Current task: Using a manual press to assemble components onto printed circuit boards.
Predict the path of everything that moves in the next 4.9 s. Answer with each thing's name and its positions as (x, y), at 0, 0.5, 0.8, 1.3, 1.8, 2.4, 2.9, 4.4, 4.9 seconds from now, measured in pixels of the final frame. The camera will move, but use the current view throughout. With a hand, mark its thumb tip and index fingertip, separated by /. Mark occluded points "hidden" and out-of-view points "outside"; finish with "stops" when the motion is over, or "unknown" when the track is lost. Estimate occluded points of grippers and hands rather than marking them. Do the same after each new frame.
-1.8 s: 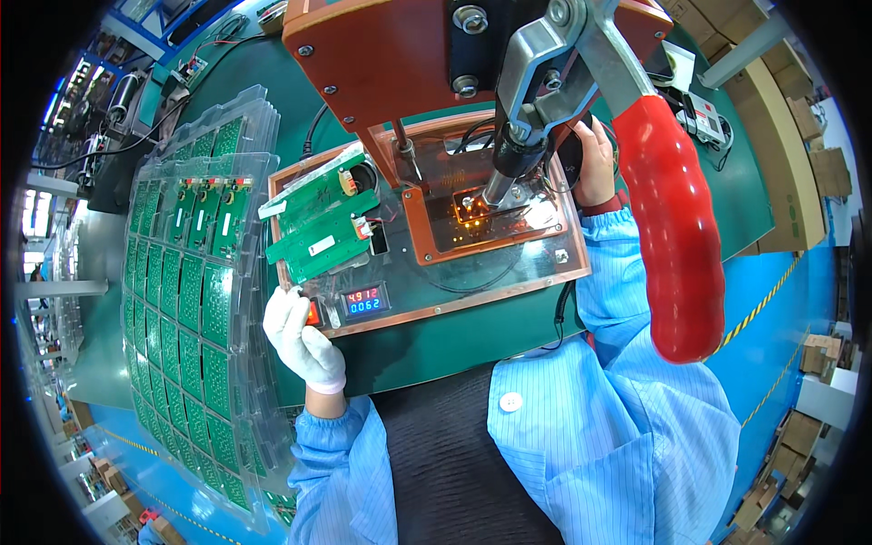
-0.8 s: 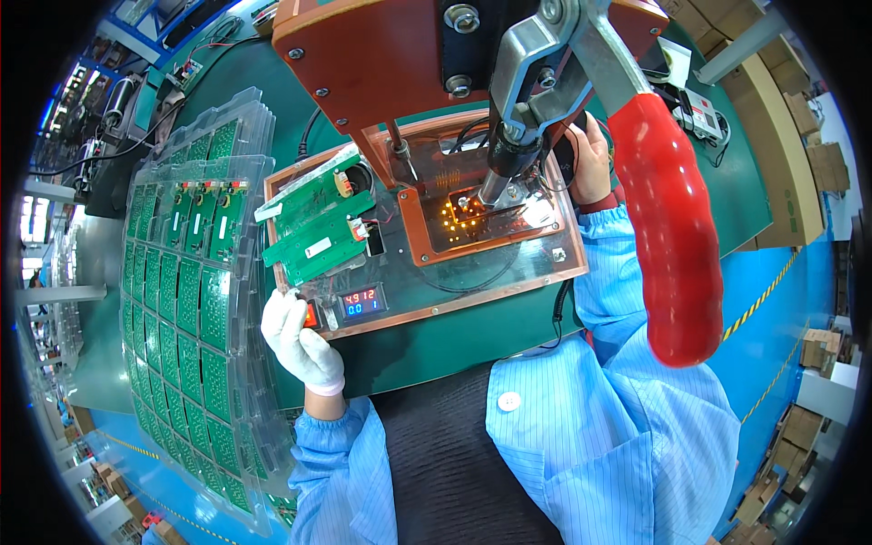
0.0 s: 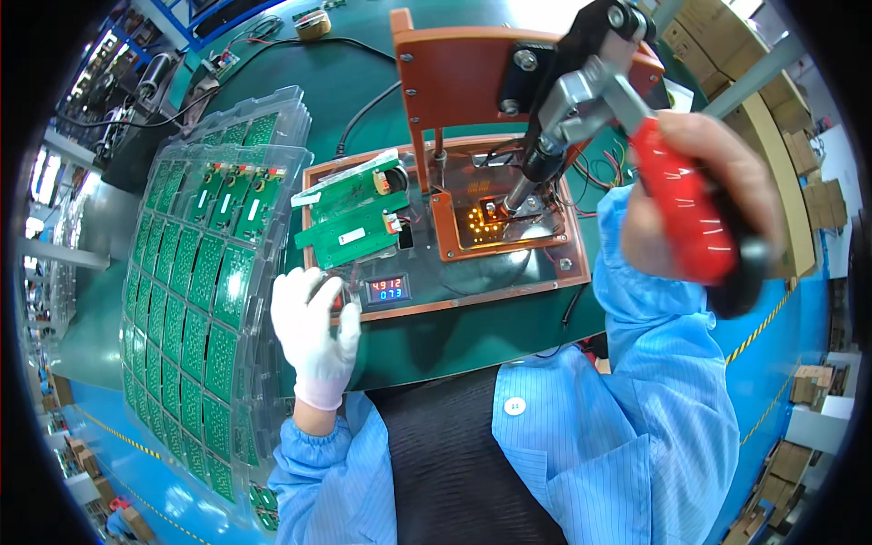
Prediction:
red-handled press lever: (681, 202) outside outside outside outside outside (644, 4) (664, 50) (632, 274)
black oval handheld device: (737, 259) outside outside outside outside (646, 6) outside (817, 136) (670, 134)
green circuit board: (501, 222) (525, 227) (549, 224) (501, 295) (184, 189) stops
green circuit board: hidden hidden hidden hidden hidden (178, 168) (387, 222) (503, 224) (503, 224)
left hand: (351, 304)/(337, 278) (512, 237)/(505, 216) (528, 213)/(536, 207) (450, 288)/(461, 273) (182, 184)/(180, 173) (170, 176)/(170, 173) (338, 231)/(362, 209) (442, 304)/(436, 253) (353, 317)/(335, 289)
right hand: (654, 178)/(741, 132) outside outside outside outside outside outside (695, 122)/(690, 71) (696, 120)/(655, 94)

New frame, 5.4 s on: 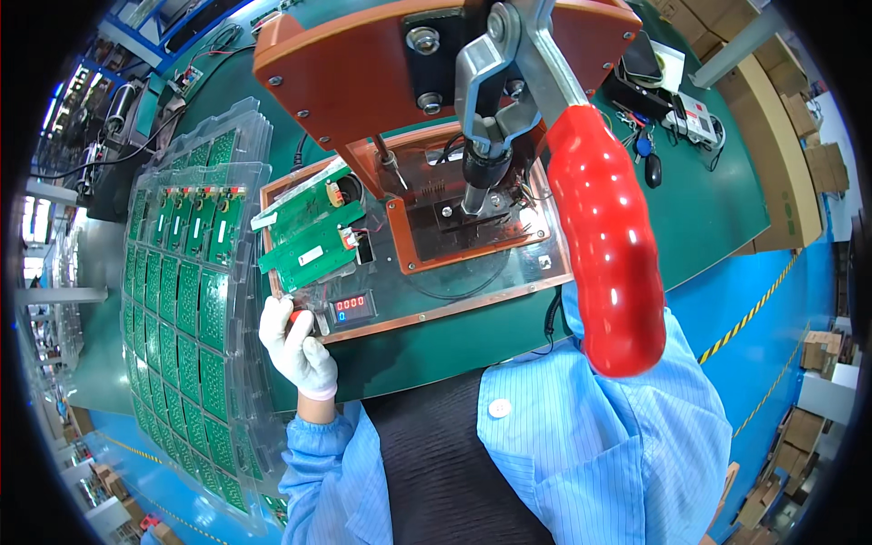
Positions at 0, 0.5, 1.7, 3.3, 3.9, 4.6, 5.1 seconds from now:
black oval handheld device: (594, 141) (558, 161) hidden (554, 165) stops
right hand: (571, 127)/(557, 118) (568, 135)/(558, 116) (567, 134)/(558, 113) (560, 129)/(551, 124) (555, 135)/(557, 121) stops

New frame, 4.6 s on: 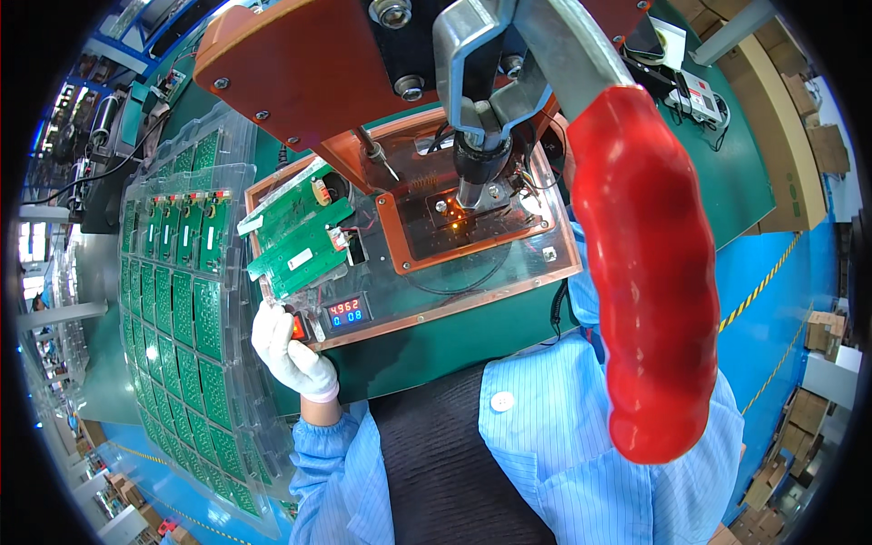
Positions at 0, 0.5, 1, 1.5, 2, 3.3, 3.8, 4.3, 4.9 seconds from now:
right hand: (552, 111)/(556, 96) (550, 118)/(554, 97) (557, 112)/(557, 97) (562, 109)/(548, 107) (554, 114)/(541, 110) (552, 117)/(539, 113) (553, 116)/(541, 111) stops

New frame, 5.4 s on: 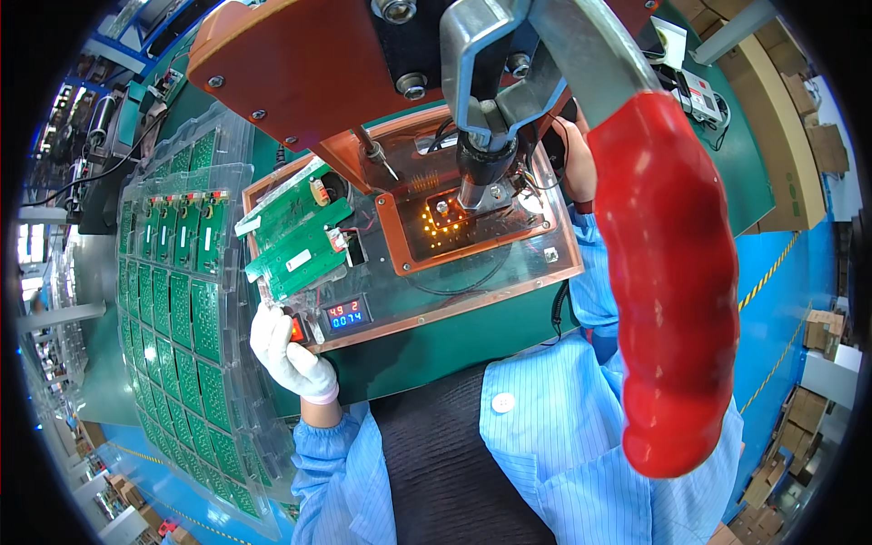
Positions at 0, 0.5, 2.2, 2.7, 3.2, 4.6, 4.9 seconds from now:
black oval handheld device: (555, 147) (555, 147) (557, 145) (555, 145) (559, 145) (572, 132) (779, 148)
right hand: (555, 117)/(547, 103) (558, 115)/(552, 103) (550, 118)/(548, 102) (552, 114)/(546, 100) (556, 115)/(551, 100) (590, 94)/(577, 70) (777, 155)/(741, 29)

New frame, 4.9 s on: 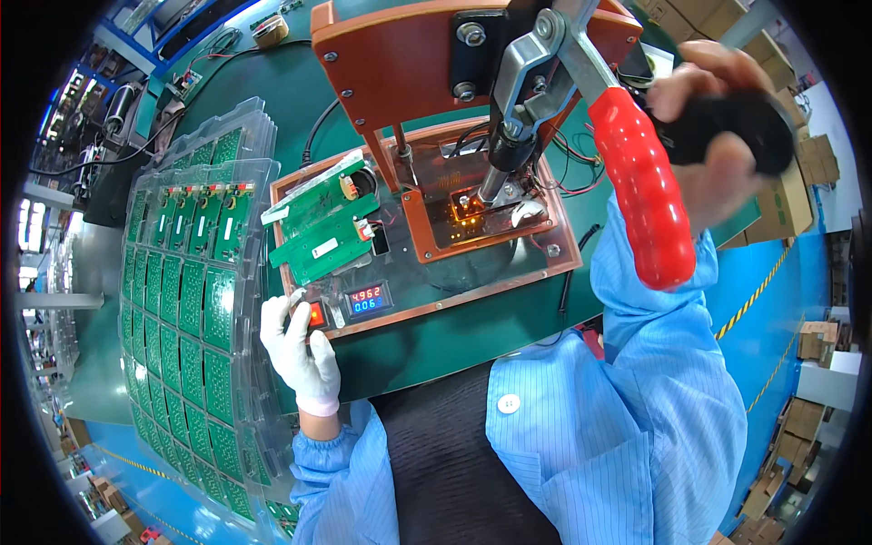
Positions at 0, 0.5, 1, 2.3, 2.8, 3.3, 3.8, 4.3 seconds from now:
red-handled press lever: (643, 187) (635, 179) outside outside outside outside hidden hidden
black oval handheld device: (729, 132) (719, 328) hidden outside outside outside hidden hidden
green circuit board: (485, 213) (485, 213) (500, 217) (151, 216) stops
green circuit board: hidden hidden hidden hidden (141, 208) (175, 211) (496, 214) (503, 218)
left hand: (316, 327)/(304, 301) (326, 317)/(319, 296) (472, 256)/(466, 219) (154, 213)/(151, 209) (140, 204)/(137, 209) (166, 191)/(173, 168) (468, 251)/(466, 215) (511, 283)/(479, 205)
right hand: (723, 134)/(700, 49) (585, 310)/(799, 296) unknown

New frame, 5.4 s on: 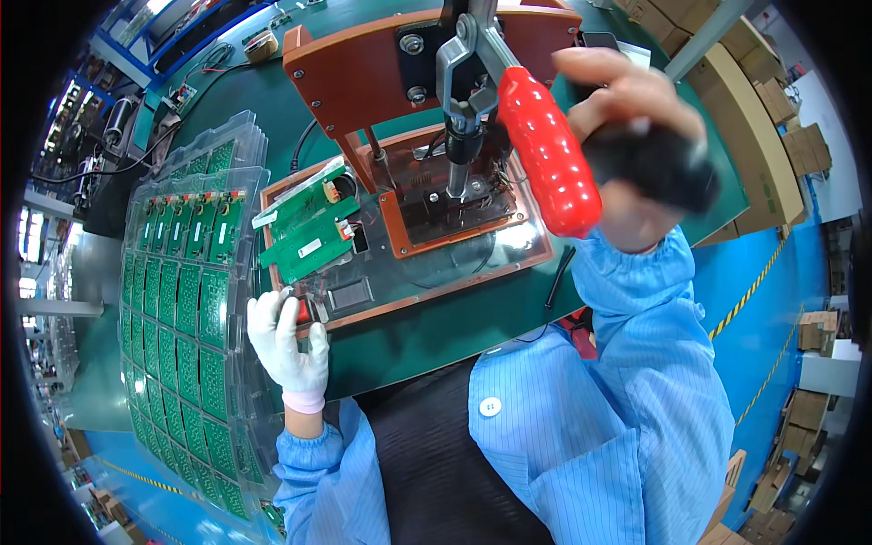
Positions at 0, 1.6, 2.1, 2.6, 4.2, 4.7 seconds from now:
black oval handheld device: (651, 163) hidden hidden (531, 159) stops
left hand: (317, 321)/(294, 297) (308, 333)/(303, 314) stops
right hand: (587, 205)/(604, 81) (539, 131)/(531, 115) (537, 133)/(529, 114) (541, 131)/(532, 116) (528, 129)/(530, 119) (529, 129)/(531, 119)

